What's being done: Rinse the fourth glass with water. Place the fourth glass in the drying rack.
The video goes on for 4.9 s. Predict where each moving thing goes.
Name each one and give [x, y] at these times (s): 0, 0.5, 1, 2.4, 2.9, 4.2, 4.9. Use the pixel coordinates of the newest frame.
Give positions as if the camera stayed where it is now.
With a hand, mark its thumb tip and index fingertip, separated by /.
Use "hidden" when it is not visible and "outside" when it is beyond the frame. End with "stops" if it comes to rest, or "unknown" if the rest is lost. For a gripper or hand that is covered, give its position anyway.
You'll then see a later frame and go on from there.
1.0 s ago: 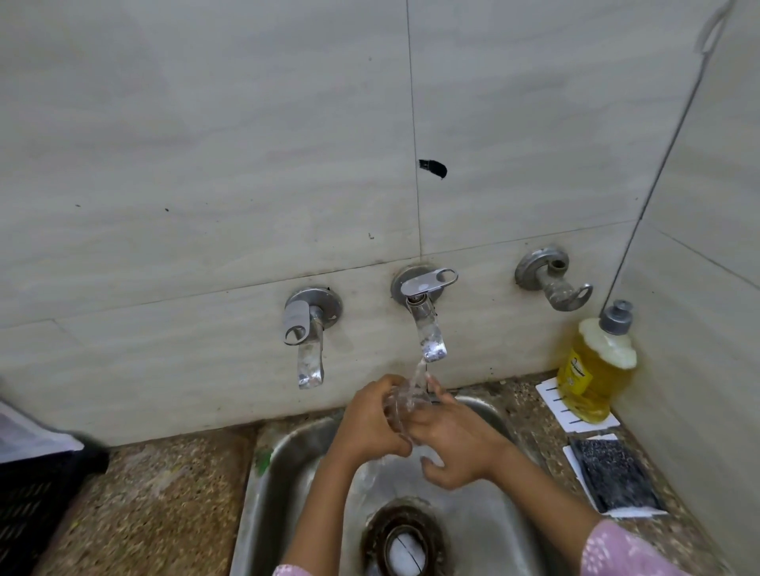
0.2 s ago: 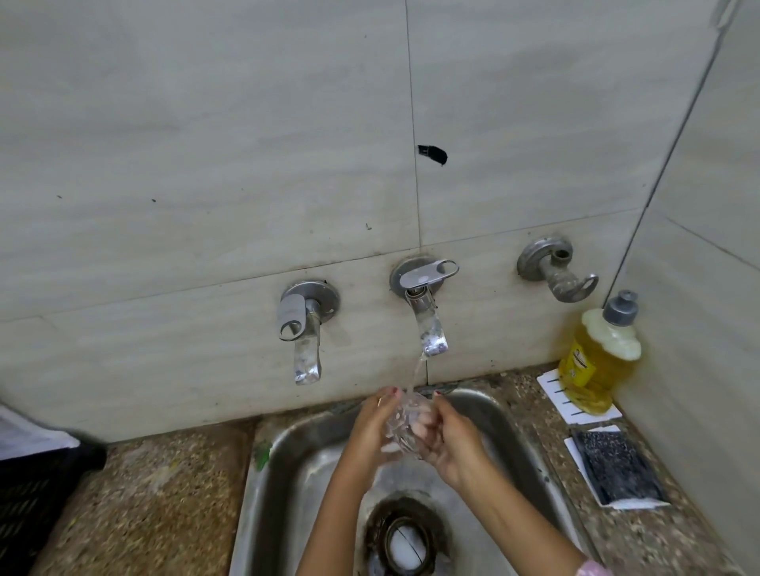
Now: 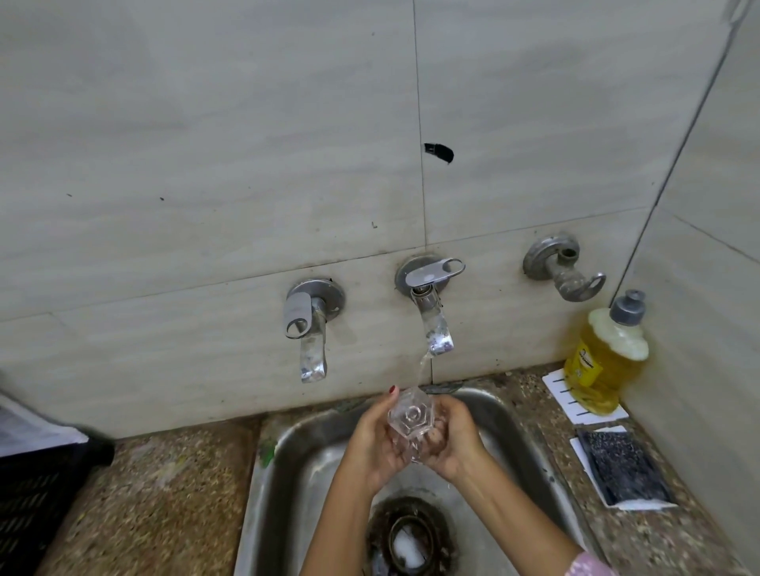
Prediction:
clear footed glass cup: [412, 422] [408, 412] [417, 411] [423, 419] [406, 432] [412, 539] [264, 544]
chrome tap lever handle: [433, 272] [433, 272] [433, 272] [435, 271] [418, 278] [421, 296] [421, 296]
left hand: [404, 392]/[425, 404] [405, 410]/[396, 403] [410, 442]/[422, 434] [412, 416]/[413, 414] [404, 420]/[406, 414] [375, 543]/[418, 535] [167, 568]/[169, 570]
right hand: [425, 401]/[410, 410] [423, 386]/[403, 403] [429, 400]/[403, 405] [415, 330]/[417, 275] [423, 280]/[420, 284] outside/[400, 500] [231, 553]/[264, 491]

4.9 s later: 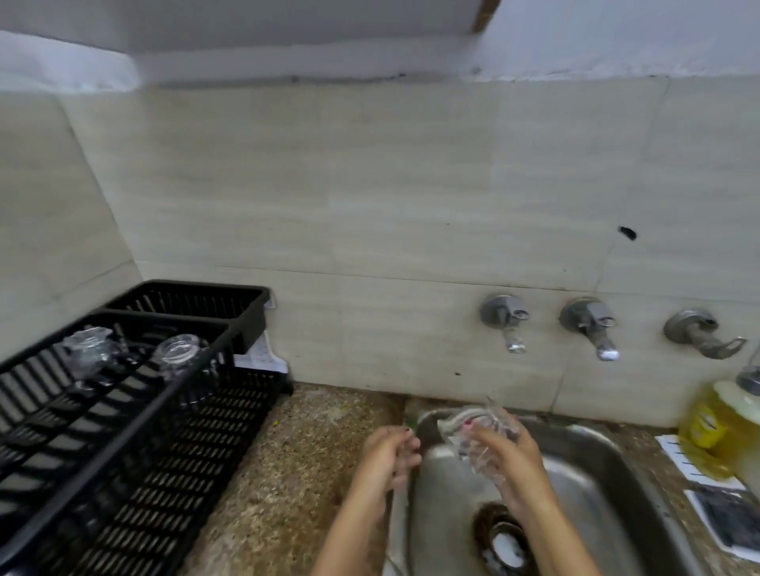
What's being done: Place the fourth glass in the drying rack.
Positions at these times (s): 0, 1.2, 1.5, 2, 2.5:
clear footed glass cup: [477, 435] [56, 442] [29, 484] [32, 490] [2, 515]
left hand: [407, 434]/[412, 434] outside outside outside/[0, 358] outside/[1, 367]
right hand: [460, 431]/[475, 406] outside/[80, 386] [8, 519]/[0, 450] [41, 501]/outside [10, 532]/outside

